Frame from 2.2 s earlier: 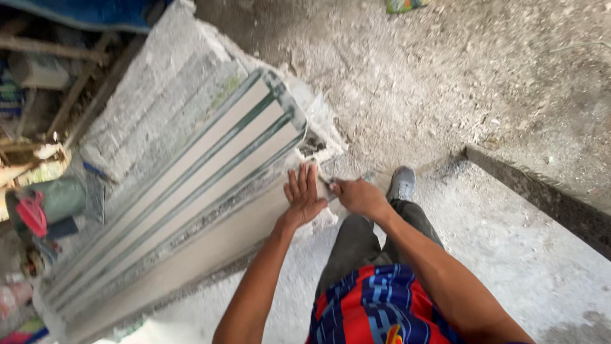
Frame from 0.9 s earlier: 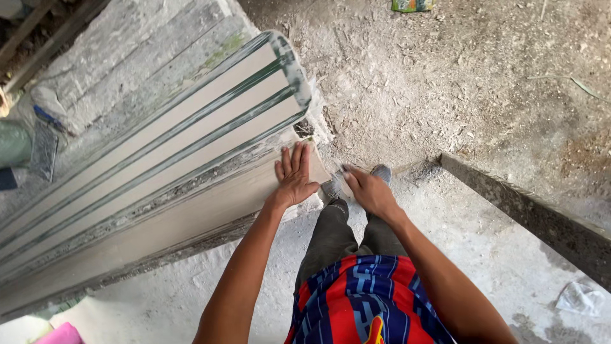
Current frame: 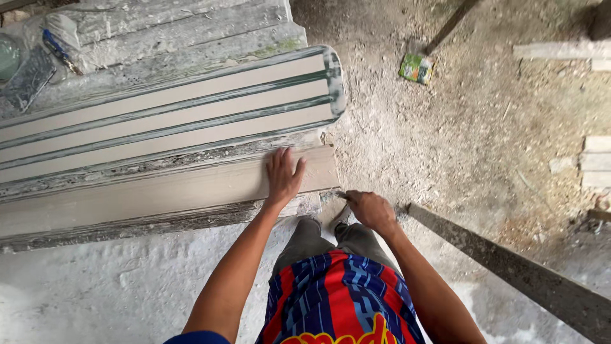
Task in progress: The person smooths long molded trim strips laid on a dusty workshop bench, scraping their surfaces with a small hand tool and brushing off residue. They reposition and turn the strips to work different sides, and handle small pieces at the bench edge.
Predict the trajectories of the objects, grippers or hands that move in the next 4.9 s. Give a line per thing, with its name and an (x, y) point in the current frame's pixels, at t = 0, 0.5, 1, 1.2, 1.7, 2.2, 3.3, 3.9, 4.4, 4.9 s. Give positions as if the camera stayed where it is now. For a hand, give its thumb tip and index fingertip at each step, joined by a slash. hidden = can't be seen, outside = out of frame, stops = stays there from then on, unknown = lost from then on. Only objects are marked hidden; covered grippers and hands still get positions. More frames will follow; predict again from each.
long beige molded plaster trim strip: (153, 194) (147, 193) (162, 200) (168, 203) (164, 208) stops
small plaster-stained hand brush with dark bristles: (347, 197) (361, 165) (376, 178) (391, 166) (416, 175) (412, 130) (311, 149) (292, 159) (315, 151) (346, 163)
left hand: (306, 158)/(290, 142) (302, 187)/(279, 153) (309, 201)/(288, 168) (314, 201)/(293, 166) (321, 203)/(297, 163) (328, 202)/(301, 161) (289, 163)/(285, 162) (284, 165)/(286, 159) (298, 165)/(299, 159) (333, 174)/(335, 166)
right hand: (351, 203)/(350, 195) (338, 162)/(343, 166) (357, 178)/(366, 187) (380, 177)/(389, 174) (398, 172)/(423, 186) (412, 146)/(413, 133) (415, 229)/(423, 224) (433, 255)/(438, 251) (442, 264)/(446, 262) (383, 203)/(382, 200)

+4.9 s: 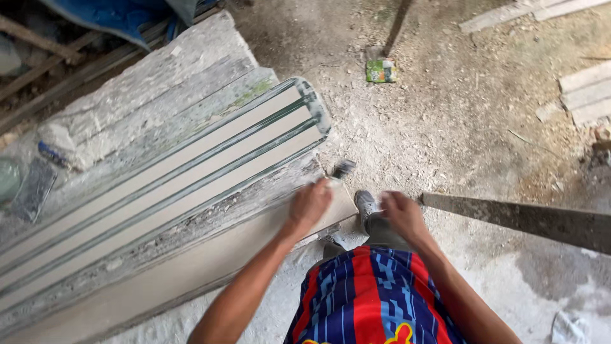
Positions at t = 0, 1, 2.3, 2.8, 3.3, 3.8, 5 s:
long beige molded plaster trim strip: (177, 277) (177, 277) (170, 249) (180, 240) (180, 240) (180, 240) (182, 235)
small plaster-stained hand brush with dark bristles: (338, 174) (322, 152) (336, 145) (324, 137) (340, 128) (311, 136) (297, 117)
left hand: (330, 188)/(330, 180) (334, 222)/(298, 198) (305, 202)/(276, 183) (313, 196)/(264, 186) (318, 186)/(271, 175) (318, 185)/(271, 174) (336, 138)/(338, 151)
right hand: (386, 200)/(384, 198) (331, 165)/(329, 158) (324, 164)/(336, 161) (336, 146)/(333, 137) (343, 131)/(351, 120) (323, 140)/(328, 130) (294, 120)/(292, 117)

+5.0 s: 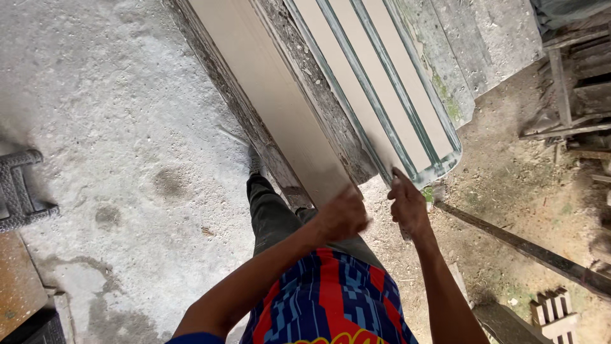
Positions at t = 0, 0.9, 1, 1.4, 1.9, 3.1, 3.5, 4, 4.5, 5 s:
long beige molded plaster trim strip: (263, 72) (259, 24) stops
small plaster-stained hand brush with dark bristles: (396, 180) (355, 155) (355, 147) (317, 78) (300, 41) outside outside outside outside outside
left hand: (374, 224)/(359, 222) (327, 164)/(288, 109) (329, 163)/(289, 108) (330, 162)/(290, 107) (336, 162)/(295, 114) (269, 43)/(236, 30) outside outside outside outside
right hand: (394, 181)/(394, 170) (349, 154)/(348, 143) (354, 147)/(350, 140) (314, 81)/(312, 74) (303, 43)/(304, 43) outside outside outside outside outside

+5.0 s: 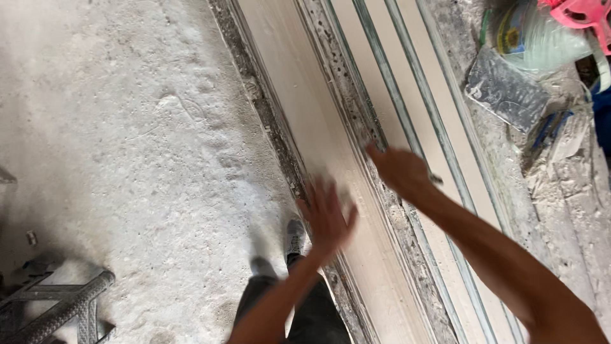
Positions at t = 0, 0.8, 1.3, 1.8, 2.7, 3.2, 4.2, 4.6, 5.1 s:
small plaster-stained hand brush with dark bristles: (371, 149) (343, 73) (344, 75) (347, 98) (353, 85) outside outside outside outside
left hand: (355, 204)/(331, 178) (319, 77)/(313, 52) (329, 60)/(325, 41) (301, 26)/(289, 9) (293, 16)/outside unknown
right hand: (380, 155)/(370, 144) (353, 82)/(344, 68) (354, 95)/(347, 76) (358, 112)/(348, 90) (367, 97)/(352, 79) outside outside outside outside

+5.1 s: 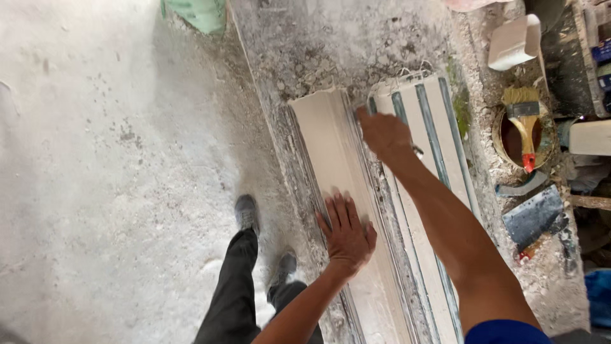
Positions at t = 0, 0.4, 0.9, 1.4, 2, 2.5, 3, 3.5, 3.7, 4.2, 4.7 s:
small plaster-stained hand brush with dark bristles: (361, 112) (368, 121) (362, 95) (403, 235) (399, 225) (387, 116) (430, 267) (426, 289) (438, 337) outside outside
left hand: (369, 225)/(346, 199) (351, 151)/(332, 125) (353, 156)/(339, 129) (354, 160)/(341, 134) (351, 159)/(338, 132) (355, 154)/(342, 127) (367, 163)/(349, 128) (374, 269)/(365, 236) (388, 326)/(381, 295) outside outside
right hand: (371, 130)/(368, 120) (375, 136)/(367, 114) (373, 116)/(365, 103) (410, 253)/(412, 239) (397, 242)/(404, 230) (386, 129)/(391, 129) (430, 283)/(436, 285) (427, 314)/(433, 309) outside outside outside

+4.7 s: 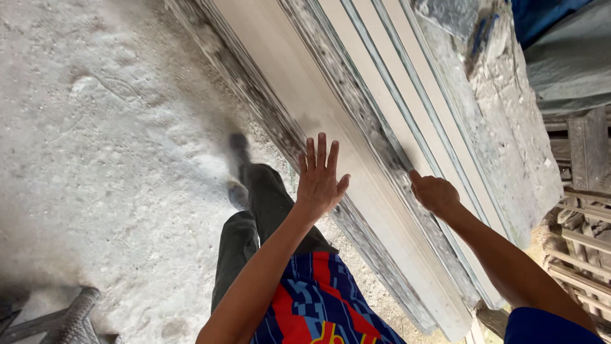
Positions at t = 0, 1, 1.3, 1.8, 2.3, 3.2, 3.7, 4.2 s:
small plaster-stained hand brush with dark bristles: (410, 169) (494, 314) (483, 309) (417, 199) (504, 327) (403, 161) (494, 326) (457, 279)
left hand: (349, 176)/(334, 141) (413, 272)/(403, 247) (409, 275)/(401, 244) (416, 271)/(404, 236) (423, 274)/(411, 235) (417, 268)/(411, 232) (411, 269)/(410, 234) (392, 267)/(384, 245)
right hand: (413, 188)/(417, 180) (491, 315)/(486, 306) (486, 316)/(477, 298) (418, 207)/(417, 194) (498, 329)/(496, 317) (409, 174)/(407, 170) (491, 319)/(490, 308) (462, 272)/(459, 277)

